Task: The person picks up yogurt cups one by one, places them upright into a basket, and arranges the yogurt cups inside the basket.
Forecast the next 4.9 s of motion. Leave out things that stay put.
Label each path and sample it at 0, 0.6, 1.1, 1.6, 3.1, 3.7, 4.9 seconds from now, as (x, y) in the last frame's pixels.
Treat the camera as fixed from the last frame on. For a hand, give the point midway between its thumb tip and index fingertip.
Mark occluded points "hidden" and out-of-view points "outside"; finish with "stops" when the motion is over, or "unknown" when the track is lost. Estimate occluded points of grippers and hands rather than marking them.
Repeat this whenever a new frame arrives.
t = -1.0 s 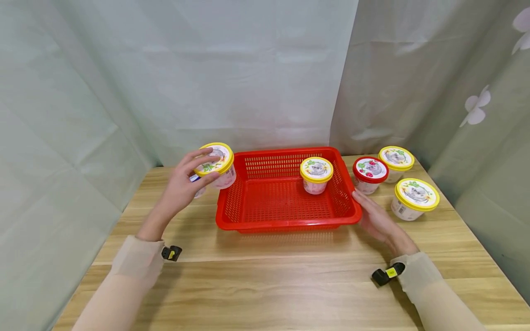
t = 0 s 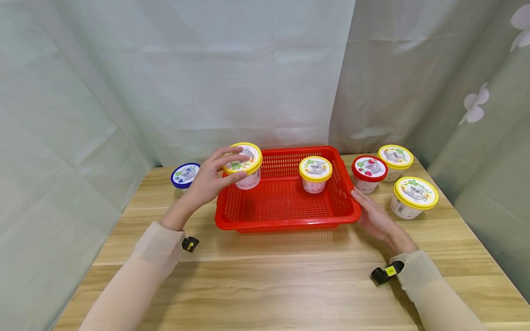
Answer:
yogurt cup with yellow lid: (244, 165) (255, 163) (265, 160) (280, 161) (315, 200) (315, 200) (320, 199)
left hand: (237, 168) (249, 166) (260, 163) (277, 162) (316, 206) (312, 202) (311, 199)

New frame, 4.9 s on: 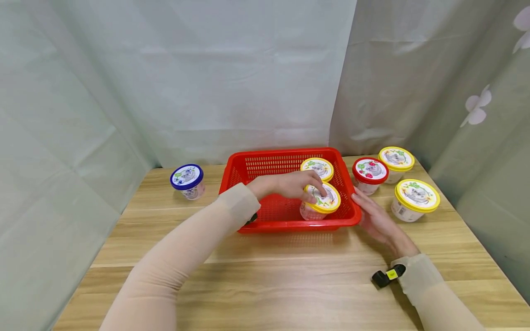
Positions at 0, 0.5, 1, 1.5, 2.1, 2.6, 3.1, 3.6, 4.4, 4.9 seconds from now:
left hand: (311, 201) (310, 204) (313, 205) (311, 196) (288, 168) (246, 157) (221, 161) (199, 164) (184, 173) (185, 175)

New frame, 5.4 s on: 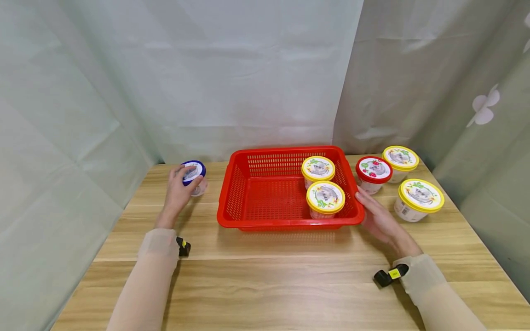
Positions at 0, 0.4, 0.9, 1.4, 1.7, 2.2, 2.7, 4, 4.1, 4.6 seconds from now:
yogurt cup with blue lid: (195, 177) (195, 177) (195, 178) (193, 172) (195, 166) (197, 148) (208, 136) (257, 133) (260, 135) (272, 144)
left hand: (188, 173) (187, 173) (186, 171) (185, 166) (186, 159) (188, 143) (199, 130) (250, 126) (253, 127) (265, 133)

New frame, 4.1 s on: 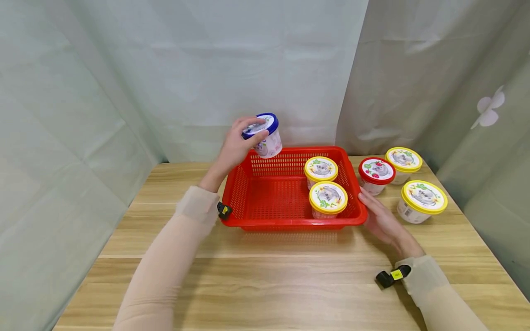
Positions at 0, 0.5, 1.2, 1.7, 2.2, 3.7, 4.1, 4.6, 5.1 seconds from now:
yogurt cup with blue lid: (263, 135) (275, 144) (287, 166) (288, 174) stops
left hand: (256, 127) (268, 133) (286, 160) (288, 171) (287, 173) (287, 171) (275, 155) (253, 150) (232, 157)

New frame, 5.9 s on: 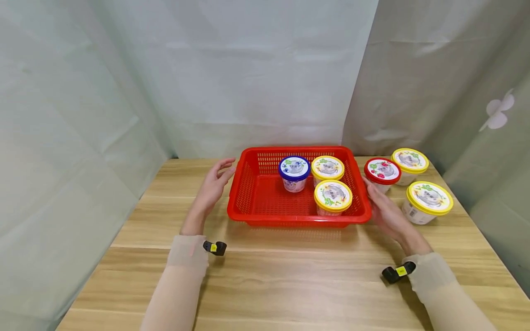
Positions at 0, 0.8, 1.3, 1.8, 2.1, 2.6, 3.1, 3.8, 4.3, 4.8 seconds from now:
left hand: (225, 164) (224, 176) (228, 181) stops
right hand: (357, 182) (359, 175) (361, 170) (372, 165) (379, 164) (389, 162) (401, 165) (423, 180) (423, 192) (421, 198)

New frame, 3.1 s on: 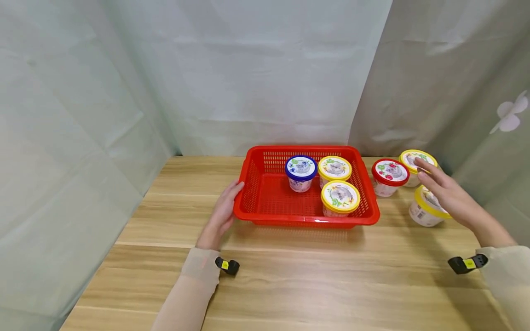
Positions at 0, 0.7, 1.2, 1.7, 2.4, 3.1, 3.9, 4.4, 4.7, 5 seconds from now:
yogurt cup with yellow lid: (432, 205) (432, 205) (432, 205) (432, 205) (434, 205) (435, 205) (434, 204) (437, 197) (436, 191) (432, 183)
right hand: (410, 167) (432, 182) (432, 195) (430, 201) (426, 203) (424, 204) (424, 202) (429, 195) (429, 189) (423, 182)

